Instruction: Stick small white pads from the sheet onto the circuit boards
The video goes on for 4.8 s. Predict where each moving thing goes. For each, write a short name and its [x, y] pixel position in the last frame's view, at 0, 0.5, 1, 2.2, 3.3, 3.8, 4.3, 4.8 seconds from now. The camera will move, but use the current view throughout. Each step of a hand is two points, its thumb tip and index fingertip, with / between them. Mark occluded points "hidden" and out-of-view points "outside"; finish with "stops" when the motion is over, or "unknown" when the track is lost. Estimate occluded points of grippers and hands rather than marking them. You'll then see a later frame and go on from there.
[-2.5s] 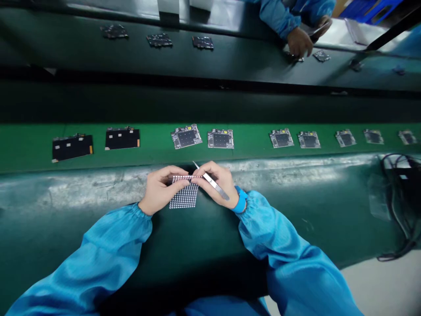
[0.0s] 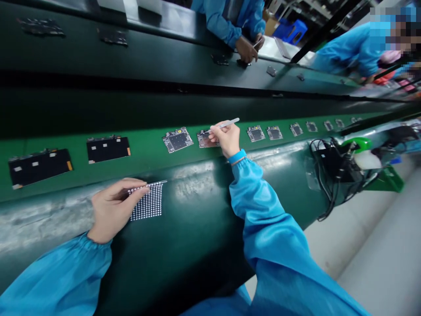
metal tweezers: [224, 126] [223, 125] [228, 129] [233, 131] [182, 164] [206, 146] [230, 125] [232, 126]
right hand: [209, 125]/[216, 128] [211, 126]/[216, 127] [215, 128]/[220, 128] [226, 130]/[218, 125] [169, 171]/[172, 171] [195, 148]/[198, 148] [218, 123]/[222, 126] [220, 124]/[224, 128]

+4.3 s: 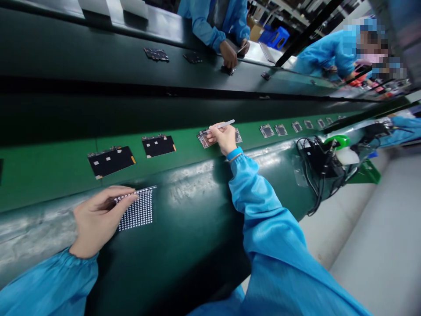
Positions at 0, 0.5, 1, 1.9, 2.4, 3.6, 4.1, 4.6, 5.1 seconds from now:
metal tweezers: [220, 126] [222, 127] [226, 127] [234, 127] [202, 140] [157, 146] [170, 171] [169, 170] [217, 134]
black-backed circuit board: [159, 146] [159, 146] [159, 146] [159, 146] [186, 142] [205, 139] stops
right hand: [207, 124]/[212, 128] [210, 126]/[214, 129] [215, 127]/[218, 129] [224, 123]/[227, 127] [194, 150]/[194, 140] [135, 147]/[123, 144] [156, 178]/[158, 176] [154, 176]/[157, 175] [201, 134]/[204, 136]

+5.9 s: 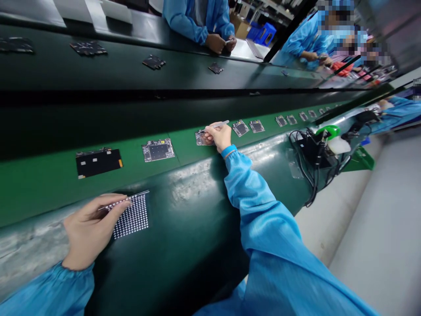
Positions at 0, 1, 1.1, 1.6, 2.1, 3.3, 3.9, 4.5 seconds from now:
metal tweezers: [216, 126] [162, 169] [158, 170] [156, 171] [156, 171] [157, 171] [206, 127] [211, 128]
right hand: [205, 127]/[210, 127] [149, 176]/[159, 170] [141, 182]/[152, 176] [139, 181]/[150, 177] [141, 179]/[152, 174] [141, 180]/[151, 175] [196, 128]/[200, 129] [200, 128]/[204, 129]

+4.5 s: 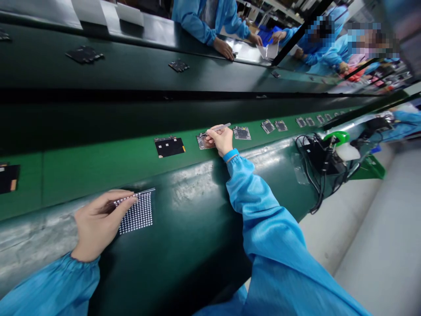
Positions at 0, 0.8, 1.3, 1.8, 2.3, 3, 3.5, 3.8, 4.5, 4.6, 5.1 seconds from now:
metal tweezers: [217, 130] [208, 134] [181, 128] [160, 161] [161, 170] [159, 171] [168, 129] [171, 125] [176, 126] [177, 127] [183, 126]
black-backed circuit board: [170, 147] [170, 147] [165, 139] [132, 150] stops
right hand: [206, 130]/[210, 130] [199, 132]/[199, 129] [166, 149]/[165, 130] [147, 161]/[140, 162] [148, 182]/[155, 174] [142, 184]/[153, 177] [153, 137]/[161, 134] [159, 131]/[163, 128] [164, 131]/[169, 129] [166, 131]/[170, 129] [170, 130]/[176, 129]

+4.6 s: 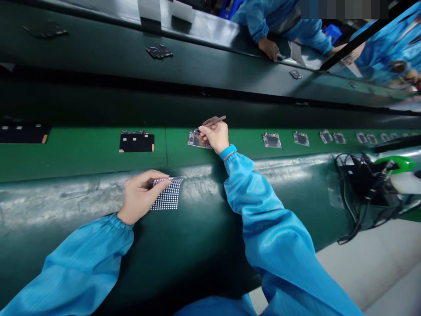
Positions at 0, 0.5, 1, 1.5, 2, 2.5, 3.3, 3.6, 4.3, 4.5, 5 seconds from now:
metal tweezers: [211, 124] [217, 124] [171, 140] [160, 123] [199, 157] [194, 163] [193, 162] [194, 162] [198, 131] [197, 131] [202, 133]
black-backed circuit board: [137, 142] [137, 142] [151, 141] [158, 136] [192, 147] stops
right hand: [199, 127]/[204, 126] [204, 126]/[209, 126] [162, 153]/[163, 140] [147, 128]/[144, 115] [186, 159]/[182, 158] [181, 169]/[183, 167] [180, 169]/[184, 167] [180, 168]/[183, 168] [183, 134]/[189, 134] [182, 133]/[189, 132] [188, 136]/[194, 135]

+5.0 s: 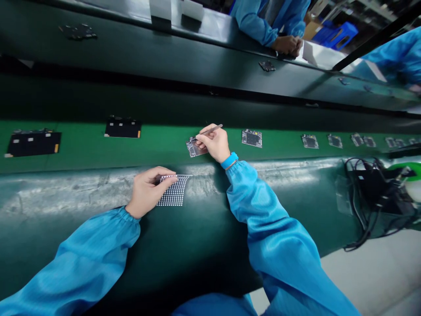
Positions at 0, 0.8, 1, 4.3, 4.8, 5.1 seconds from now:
metal tweezers: [209, 133] [226, 135] [248, 143] hidden hidden hidden
right hand: [195, 135]/[201, 134] [216, 133]/[214, 132] [239, 139]/[234, 135] unknown

